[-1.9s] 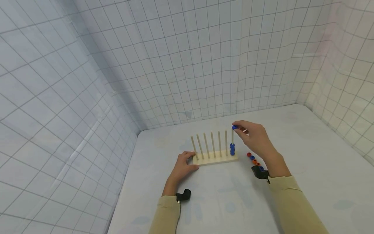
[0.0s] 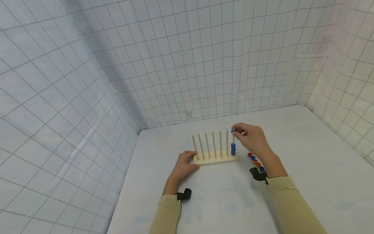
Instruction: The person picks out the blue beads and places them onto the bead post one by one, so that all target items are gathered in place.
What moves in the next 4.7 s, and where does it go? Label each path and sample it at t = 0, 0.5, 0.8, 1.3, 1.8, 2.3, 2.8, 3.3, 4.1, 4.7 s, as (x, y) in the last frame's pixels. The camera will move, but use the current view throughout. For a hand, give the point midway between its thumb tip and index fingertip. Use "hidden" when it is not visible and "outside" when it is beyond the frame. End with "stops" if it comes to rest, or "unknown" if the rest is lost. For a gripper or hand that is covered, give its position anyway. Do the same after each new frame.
blue bead: (233, 131) (233, 133) (232, 134) (233, 138) (233, 140) stops
right hand: (226, 131) (226, 133) (226, 135) (226, 141) (226, 143) (230, 140) (237, 143) (240, 149) (240, 155) (241, 155)

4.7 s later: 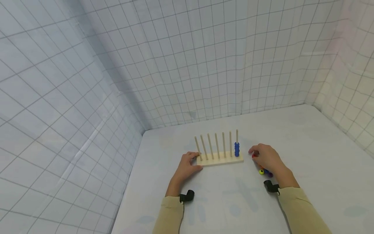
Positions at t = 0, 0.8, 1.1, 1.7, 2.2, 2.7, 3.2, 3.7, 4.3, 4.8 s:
red bead: (254, 155) (254, 152) (255, 151) (254, 148) (253, 144) (252, 139) (251, 135) (251, 133) (253, 142) (255, 151)
right hand: (245, 156) (244, 153) (245, 151) (245, 150) (243, 146) (242, 141) (241, 136) (241, 135) (243, 143) (245, 152)

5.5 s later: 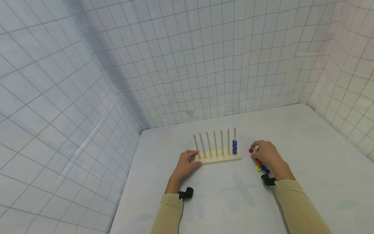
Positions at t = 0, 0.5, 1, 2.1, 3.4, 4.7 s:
blue bead: hidden hidden hidden (250, 131) (235, 128) (235, 135)
right hand: (245, 152) (245, 148) (244, 146) (240, 132) (226, 130) (226, 134)

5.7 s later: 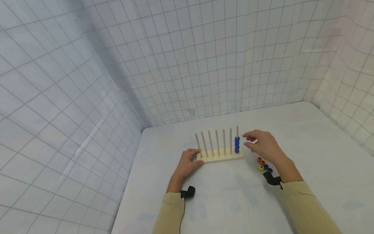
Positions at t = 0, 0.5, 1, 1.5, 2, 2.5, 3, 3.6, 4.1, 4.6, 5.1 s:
blue bead: (266, 167) (266, 167) (266, 167) (266, 166) (266, 162) (266, 158) (263, 152) (259, 142) (255, 135) (248, 128) (242, 126)
right hand: (238, 141) (251, 157) (255, 162) (257, 162) (257, 161) (256, 156) (253, 150) (250, 141) (246, 136) (240, 129) (234, 127)

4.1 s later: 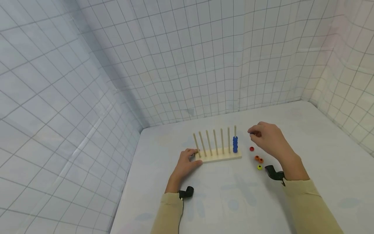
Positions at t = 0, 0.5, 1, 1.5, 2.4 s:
blue bead: (252, 135) (245, 128) (239, 125) (235, 126) (235, 130)
right hand: (244, 135) (237, 129) (231, 126) (227, 127) (227, 129)

